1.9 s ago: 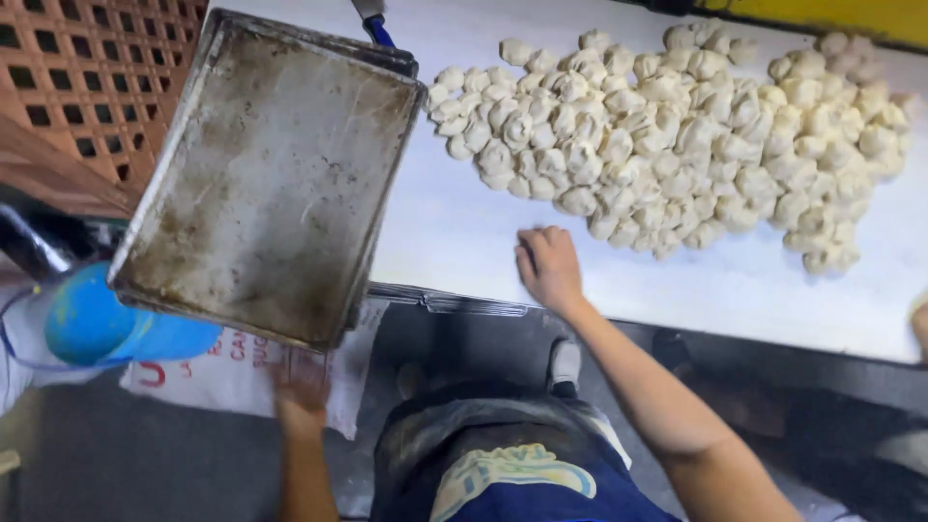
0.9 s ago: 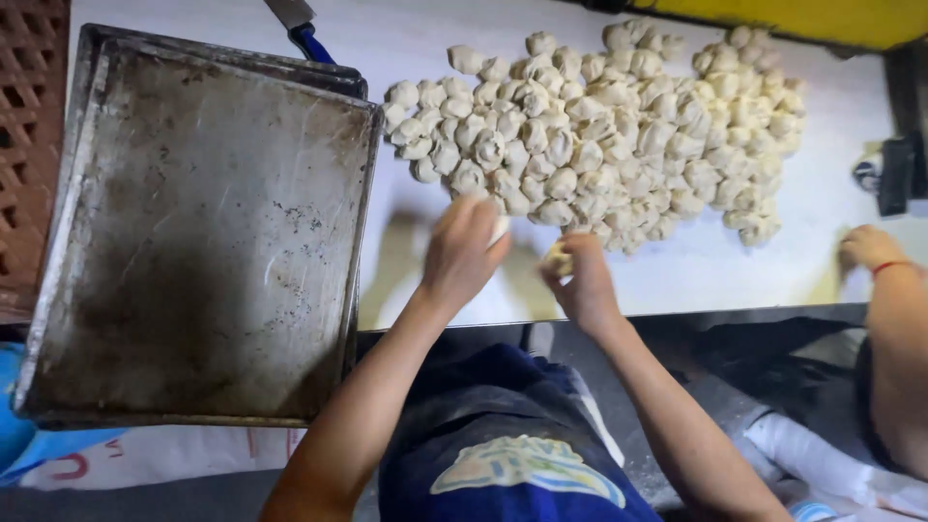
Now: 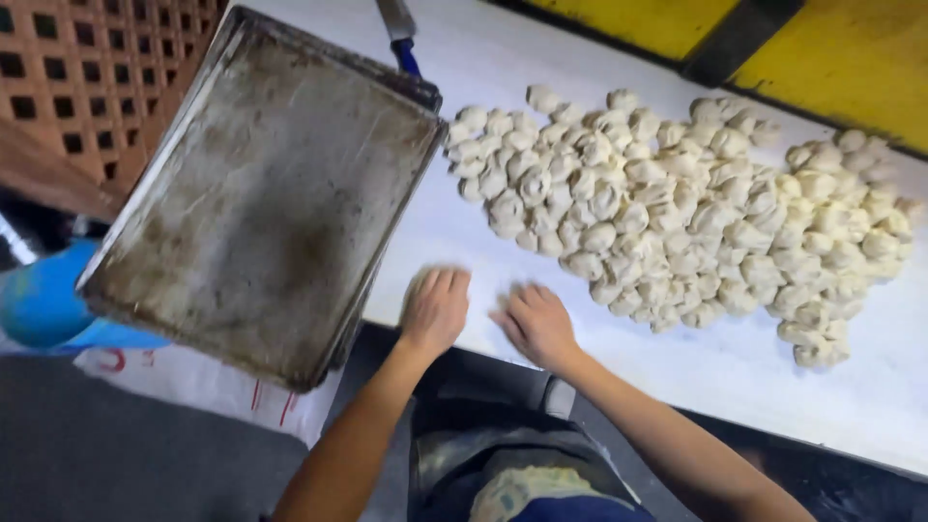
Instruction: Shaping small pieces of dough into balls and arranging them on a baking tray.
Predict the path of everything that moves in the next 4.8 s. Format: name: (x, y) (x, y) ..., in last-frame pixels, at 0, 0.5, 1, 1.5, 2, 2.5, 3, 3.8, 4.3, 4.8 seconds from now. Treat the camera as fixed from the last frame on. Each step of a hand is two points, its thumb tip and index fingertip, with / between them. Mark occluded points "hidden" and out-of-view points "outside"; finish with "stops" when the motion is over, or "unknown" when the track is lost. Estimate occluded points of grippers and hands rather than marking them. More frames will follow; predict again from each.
left hand: (462, 289)/(465, 281) (449, 278)/(453, 272) (462, 228)/(461, 219) (446, 274)/(441, 279) (464, 243)/(460, 243) (437, 267)/(439, 261) (477, 272)/(473, 251) (191, 259)/(154, 247) (232, 257)/(143, 222) (537, 240)/(526, 209)
right hand: (494, 313)/(512, 316) (514, 311)/(536, 315) (476, 283)/(496, 287) (507, 316)/(529, 316) (481, 297)/(493, 295) (514, 340)/(531, 335) (507, 348)/(506, 331) (202, 254)/(147, 190) (518, 275)/(522, 269) (499, 347)/(522, 330)

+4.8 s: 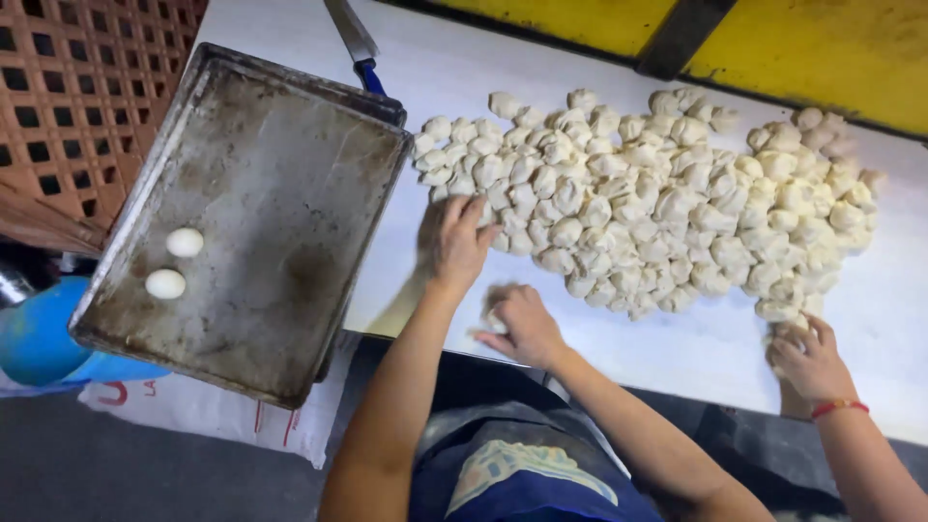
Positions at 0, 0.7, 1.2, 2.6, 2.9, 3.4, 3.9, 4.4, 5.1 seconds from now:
dough ball: (471, 212) hidden hidden hidden hidden hidden (198, 303) (210, 296) (210, 296)
dough ball: (496, 315) hidden hidden hidden hidden hidden (235, 272) (231, 256) (231, 256)
left hand: (500, 230)/(486, 201) (422, 283)/(422, 278) (456, 254)/(449, 233) (438, 274)/(434, 252) (429, 251)/(428, 247) (431, 301)/(441, 282) (209, 315)/(172, 289) (183, 291)/(150, 274) (498, 205)/(497, 192)
right hand: (474, 337)/(495, 318) (480, 314)/(498, 316) (463, 275)/(476, 282) (479, 320)/(487, 317) (455, 315)/(463, 305) (504, 340)/(486, 331) (194, 297)/(181, 266) (410, 330)/(411, 323) (504, 315)/(517, 316)

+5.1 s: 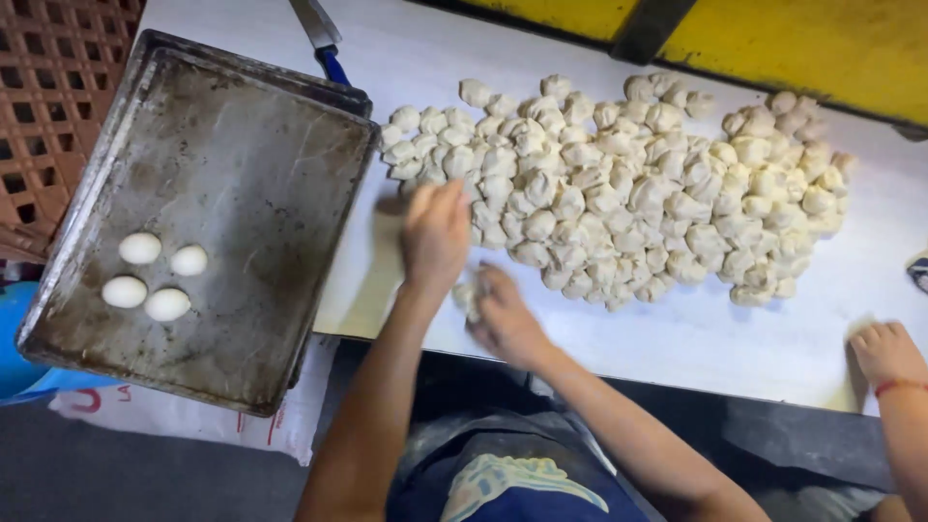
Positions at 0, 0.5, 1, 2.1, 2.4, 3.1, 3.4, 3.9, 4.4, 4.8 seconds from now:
dough ball: hidden hidden hidden hidden hidden hidden (310, 316) (218, 319) stops
dough ball: (467, 294) hidden hidden hidden hidden hidden (411, 315) (232, 280) stops
left hand: (462, 198)/(460, 184) (405, 250)/(387, 255) (405, 272)/(403, 266) (380, 299)/(381, 293) (388, 303)/(383, 296) (413, 266)/(410, 258) (307, 336)/(273, 312) (197, 327)/(155, 319) (154, 320)/(112, 311) (120, 292)/(76, 278)
right hand: (475, 311)/(488, 312) (435, 283)/(448, 273) (440, 305)/(457, 308) (463, 333)/(478, 333) (450, 347)/(466, 340) (432, 305)/(440, 294) (400, 339)/(390, 304) (204, 307)/(186, 272) (158, 284)/(126, 265) (91, 265)/(52, 255)

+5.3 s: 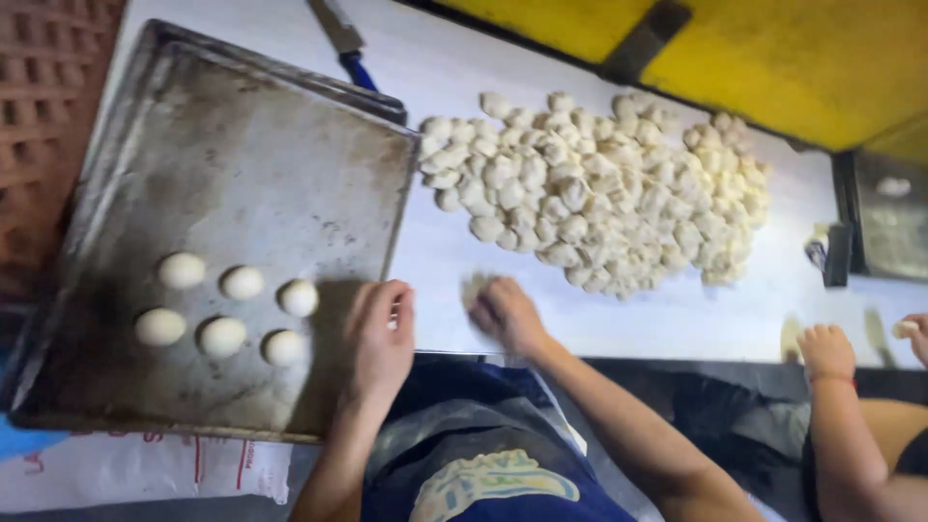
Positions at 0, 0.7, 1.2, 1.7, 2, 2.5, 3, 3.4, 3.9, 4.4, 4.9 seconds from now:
dough ball: hidden (473, 250) hidden hidden hidden hidden hidden hidden (283, 218) (218, 167) (211, 181)
dough ball: (476, 291) (535, 300) hidden hidden hidden hidden hidden hidden (447, 283) (229, 136) (229, 136)
left hand: (410, 293)/(408, 289) (485, 263)/(478, 240) (449, 294)/(451, 287) (451, 222)/(443, 214) (440, 251)/(433, 235) (456, 251)/(445, 257) (453, 267)/(448, 269) (456, 236)/(459, 233) (298, 231)/(272, 204) (223, 174)/(195, 154) (448, 190)/(448, 174)
right hand: (473, 305)/(481, 302) (540, 315)/(548, 312) (510, 329)/(521, 326) (466, 265)/(481, 267) (492, 293)/(505, 288) (481, 308)/(488, 305) (507, 309)/(522, 305) (480, 295)/(491, 294) (446, 301)/(440, 269) (297, 174)/(288, 134) (487, 183)/(504, 172)

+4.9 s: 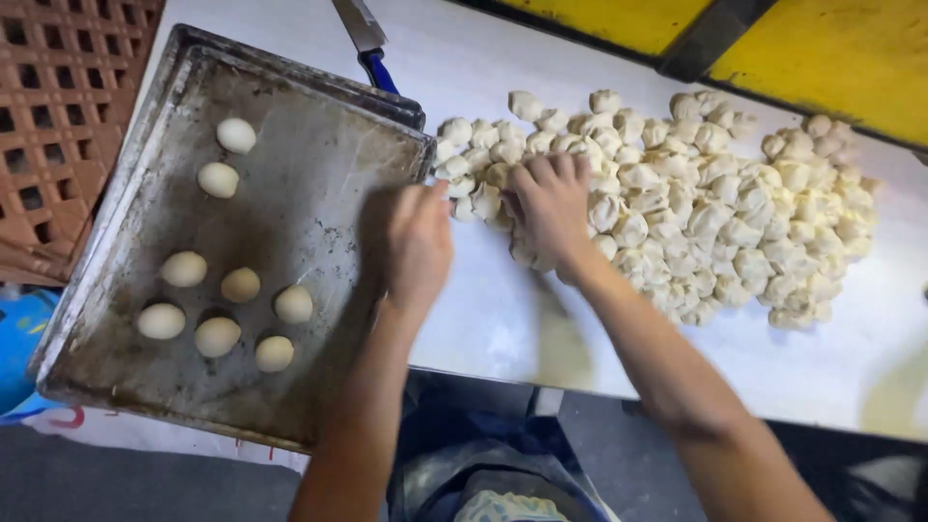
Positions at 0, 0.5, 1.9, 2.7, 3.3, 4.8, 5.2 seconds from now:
dough ball: hidden hidden hidden hidden (377, 292) (264, 209) (264, 209)
dough ball: hidden hidden hidden hidden (533, 346) (282, 158) (282, 158)
left hand: (447, 205)/(449, 187) (468, 298)/(449, 307) (478, 248)/(468, 235) (477, 295)/(476, 285) (370, 292)/(372, 287) (449, 306)/(433, 299) (464, 333)/(464, 325)
right hand: (499, 197)/(517, 186) (506, 330)/(518, 322) (483, 299)/(505, 302) (518, 359)/(532, 350) (516, 353)/(516, 319) (531, 381)/(553, 371) (514, 365)/(527, 358)

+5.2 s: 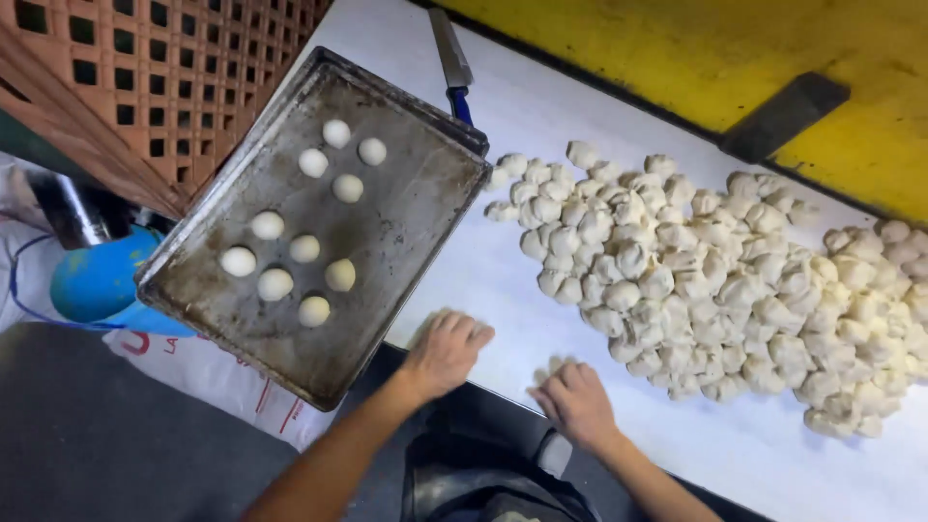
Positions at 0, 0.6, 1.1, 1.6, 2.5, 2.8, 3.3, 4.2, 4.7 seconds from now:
metal baking tray: (316, 232) (316, 232) (316, 232) (316, 232) (316, 232) (316, 232) (316, 232) (299, 221) (319, 311)
dough ball: (348, 187) (348, 187) (348, 187) (348, 187) (348, 187) (348, 187) (316, 163) (303, 171) (303, 171)
dough ball: hidden hidden hidden hidden (543, 383) (367, 187) (359, 145) (358, 154) (358, 154)
left hand: (487, 326)/(489, 320) (483, 310)/(487, 285) (494, 266)/(496, 256) (505, 281)/(504, 265) (466, 331)/(488, 311) (388, 217)/(370, 192) (338, 172)/(313, 140) (249, 169)/(191, 137) (182, 383)/(199, 398)
right hand: (529, 372)/(542, 369) (520, 373)/(532, 370) (520, 328)/(535, 330) (515, 353)/(528, 349) (557, 400)/(548, 372) (402, 208)/(396, 173) (389, 175)/(378, 128) (421, 250)/(427, 255) (442, 389)/(449, 393)

